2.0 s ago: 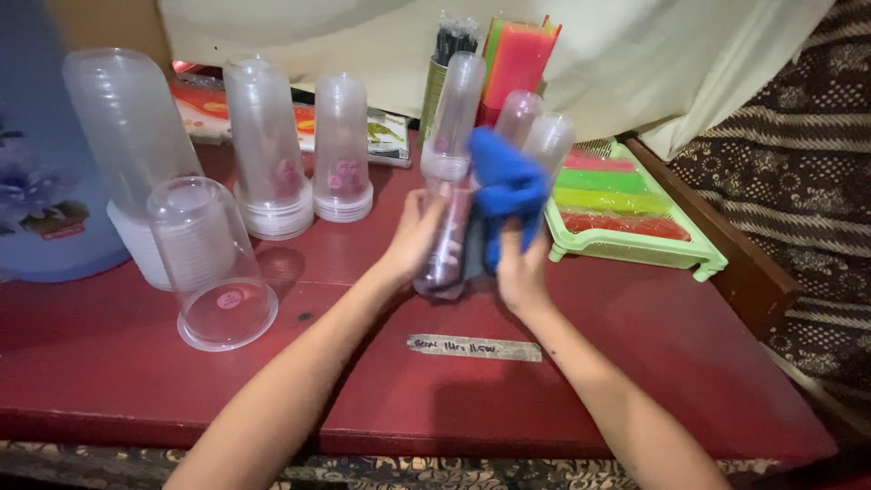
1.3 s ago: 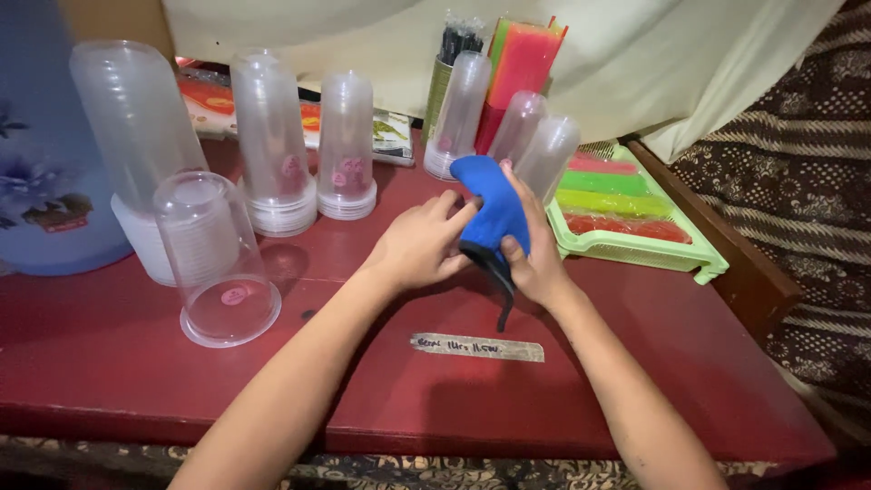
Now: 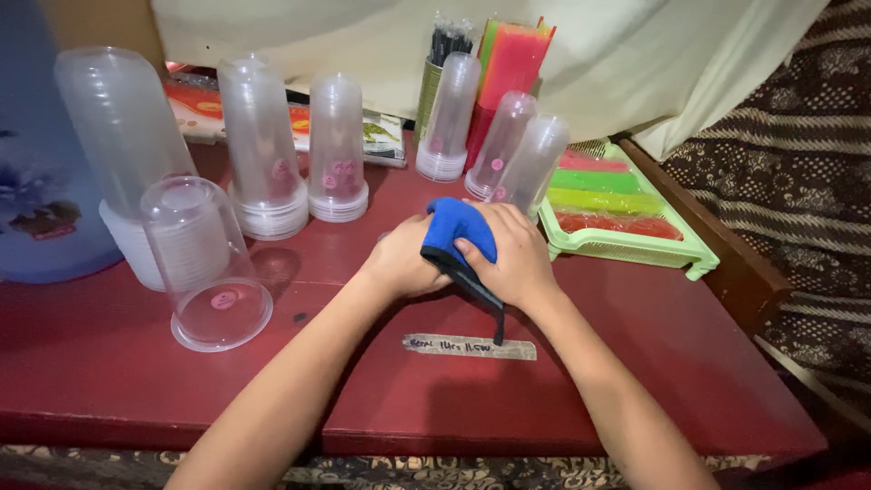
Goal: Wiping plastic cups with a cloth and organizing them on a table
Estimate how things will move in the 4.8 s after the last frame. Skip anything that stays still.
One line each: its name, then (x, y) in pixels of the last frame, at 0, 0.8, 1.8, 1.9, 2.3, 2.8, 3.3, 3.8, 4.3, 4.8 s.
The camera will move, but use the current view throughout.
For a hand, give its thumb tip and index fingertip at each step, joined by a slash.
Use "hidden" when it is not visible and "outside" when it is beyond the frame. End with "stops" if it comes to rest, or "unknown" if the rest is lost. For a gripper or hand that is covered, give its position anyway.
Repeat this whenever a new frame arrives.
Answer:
blue cloth with black trim: (460, 240) (452, 241) (470, 236) (484, 239) (490, 242) (491, 251) (480, 254) (456, 239) (478, 235) (520, 206)
clear plastic cup with pink sticker: hidden hidden (450, 216) (473, 209) (477, 209) (477, 223) (473, 218) (444, 198) (453, 229) (478, 224)
left hand: (458, 272)/(443, 252) (423, 196)/(418, 218) (400, 180)/(422, 167) (419, 180)/(435, 174) (472, 207)/(471, 184) (479, 217)/(470, 211) (467, 219)/(461, 198) (428, 212)/(424, 181) (445, 197)/(449, 184) (484, 247)/(473, 178)
right hand: (455, 244)/(464, 204) (446, 253)/(466, 210) (454, 259)/(486, 189) (472, 230)/(506, 186) (502, 209)/(511, 182) (510, 220)/(490, 204) (499, 228)/(502, 203) (465, 230)/(487, 190) (489, 213)/(483, 202) (548, 198)/(515, 189)

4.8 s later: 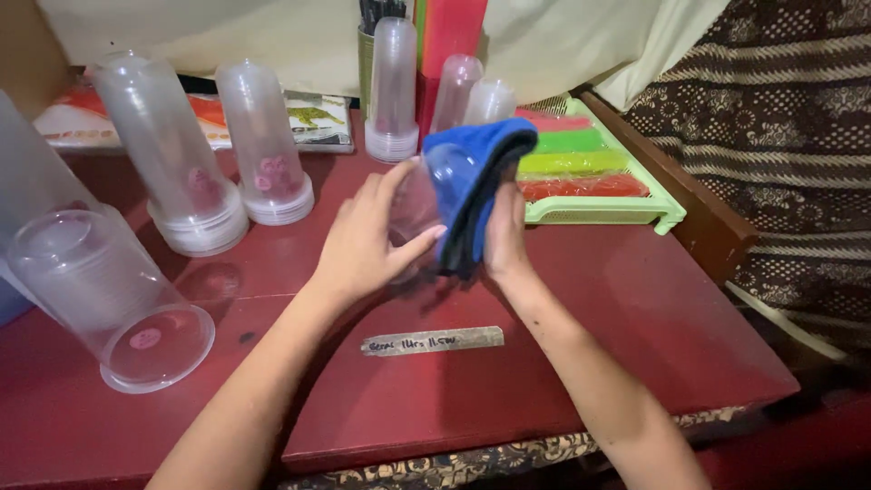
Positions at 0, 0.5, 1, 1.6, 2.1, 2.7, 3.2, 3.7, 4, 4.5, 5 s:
blue cloth with black trim: (474, 184) (439, 217) (469, 213) (424, 291) stops
clear plastic cup with pink sticker: (429, 211) (427, 197) (325, 157) (360, 165) (408, 181) (408, 181) (415, 150) (416, 162) stops
left hand: (437, 235)/(415, 162) (416, 225)/(401, 158) (342, 151)/(280, 117) (339, 167)/(312, 118) (344, 163)/(384, 151) (334, 157)/(392, 155) (339, 161)/(379, 159) (348, 171)/(383, 166) (362, 175)/(391, 167) (370, 182)/(389, 165) (371, 187)/(386, 161)
right hand: (498, 174)/(466, 166) (450, 197)/(453, 145) (502, 167)/(474, 171) (406, 222)/(408, 184) (466, 179)/(408, 226) (458, 180)/(412, 216) (445, 192)/(420, 183) (433, 206)/(419, 188) (422, 220)/(420, 194) (418, 224)/(425, 184) (417, 219)/(426, 176)

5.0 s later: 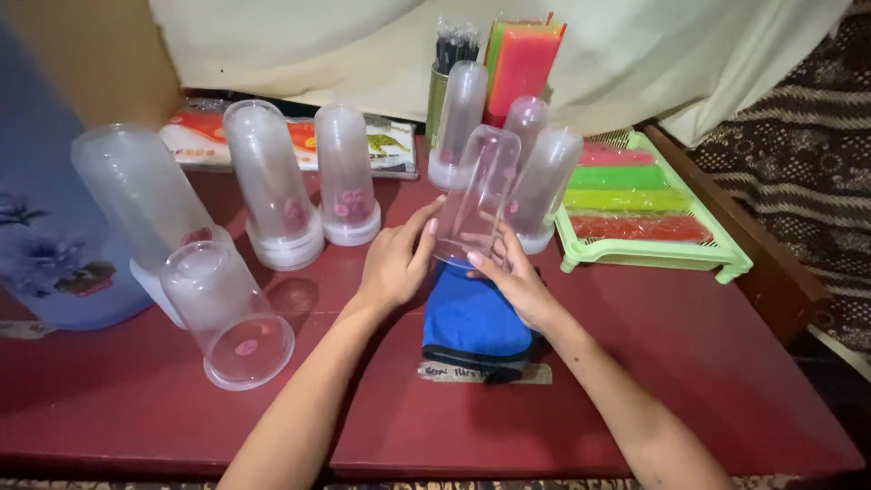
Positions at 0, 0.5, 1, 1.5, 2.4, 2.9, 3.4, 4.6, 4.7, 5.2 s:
clear plastic cup with pink sticker: (478, 197) (460, 200) (460, 214) (462, 188) (506, 185) (288, 181) (199, 227) (189, 244) (195, 246) (222, 261)
left hand: (435, 224)/(449, 199) (439, 235)/(433, 213) (453, 231)/(448, 242) (418, 207)/(429, 228) (389, 190)/(430, 200) (381, 196)/(407, 202) (400, 209)/(423, 220) (428, 219)/(444, 230) (429, 220)/(444, 230) (417, 219)/(436, 226)
right hand: (472, 252)/(482, 210) (460, 264)/(487, 211) (499, 237)/(494, 210) (500, 228)/(498, 207) (487, 228)/(484, 197) (289, 264)/(283, 139) (248, 291)/(193, 190) (230, 241)/(187, 213) (236, 238)/(193, 217) (269, 256)/(236, 231)

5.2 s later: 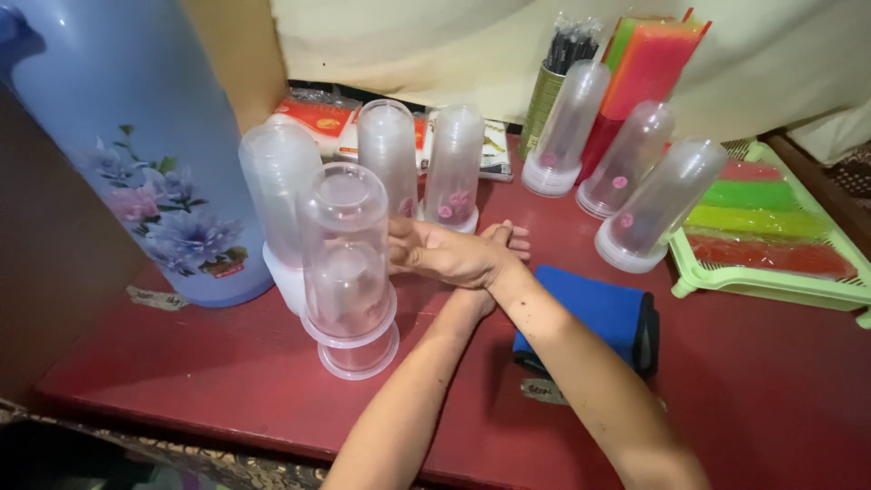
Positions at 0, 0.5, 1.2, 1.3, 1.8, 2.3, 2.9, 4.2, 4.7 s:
clear plastic cup with pink sticker: (347, 256) (348, 267) (353, 303) (355, 305) (355, 296) (354, 299) (354, 308) stops
right hand: (391, 256)/(360, 227) (392, 262)/(360, 236) (385, 293)/(346, 224) (379, 288)/(346, 220) (371, 274)/(349, 208) (376, 274)/(351, 215) (377, 288)/(352, 228) (373, 301)/(365, 241) (371, 300)/(359, 235)

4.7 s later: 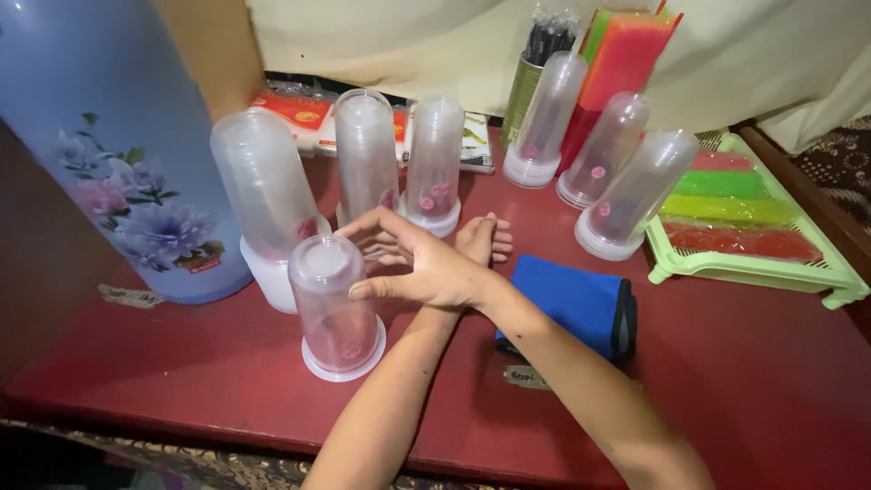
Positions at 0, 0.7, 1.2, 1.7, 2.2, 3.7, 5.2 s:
clear plastic cup with pink sticker: hidden hidden hidden hidden hidden (743, 203) (796, 133)
stack of clear plastic cups: (637, 193) (637, 193) (637, 193) (637, 193) (700, 171) (554, 164) (530, 207)
left hand: (493, 216)/(506, 225) (495, 217)/(504, 227) (489, 207)/(502, 230) (490, 209)/(502, 230) (514, 217)/(488, 206) (499, 185)/(521, 197) (518, 214)/(469, 199)
right hand: (355, 296)/(342, 231) (416, 353)/(409, 251) (363, 325)/(363, 228) (610, 209)/(693, 153) (703, 176)/(748, 166) (789, 165)/(776, 152) (730, 193)/(651, 173)

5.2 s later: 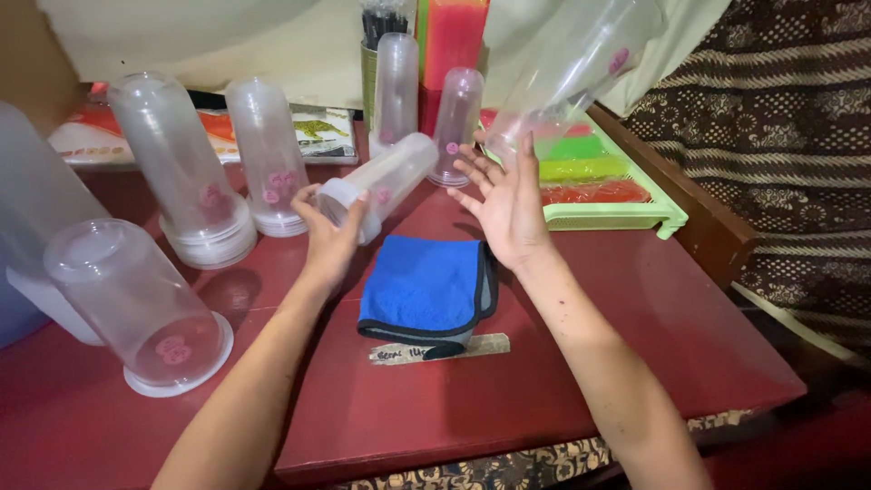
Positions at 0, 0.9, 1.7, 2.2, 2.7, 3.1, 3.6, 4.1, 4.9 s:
blue cloth with black trim: (427, 290) (427, 290) (427, 290) (427, 290) (422, 300) (416, 302) (427, 264) (394, 238) (415, 229)
clear plastic cup with pink sticker: (572, 75) (550, 78) (552, 85) (529, 118) (382, 186) (350, 190) (323, 190) (371, 219) (392, 208)
stack of clear plastic cups: (381, 185) (398, 183) (386, 175) (461, 156) (457, 165) stops
left hand: (369, 194)/(322, 188) (404, 217)/(342, 183) (410, 247)/(357, 215) (473, 223)/(424, 182) (344, 167)/(390, 168) (330, 181)/(366, 195) (269, 166)/(345, 182) (347, 184)/(382, 203) (374, 198)/(394, 196)
right hand: (532, 136)/(477, 133) (517, 144)/(473, 141) (509, 153)/(484, 146) (470, 188)/(484, 179) (381, 264)/(405, 251) (368, 316)/(400, 256) (387, 272)/(378, 255) (446, 205)/(411, 173) (433, 194)/(445, 181)

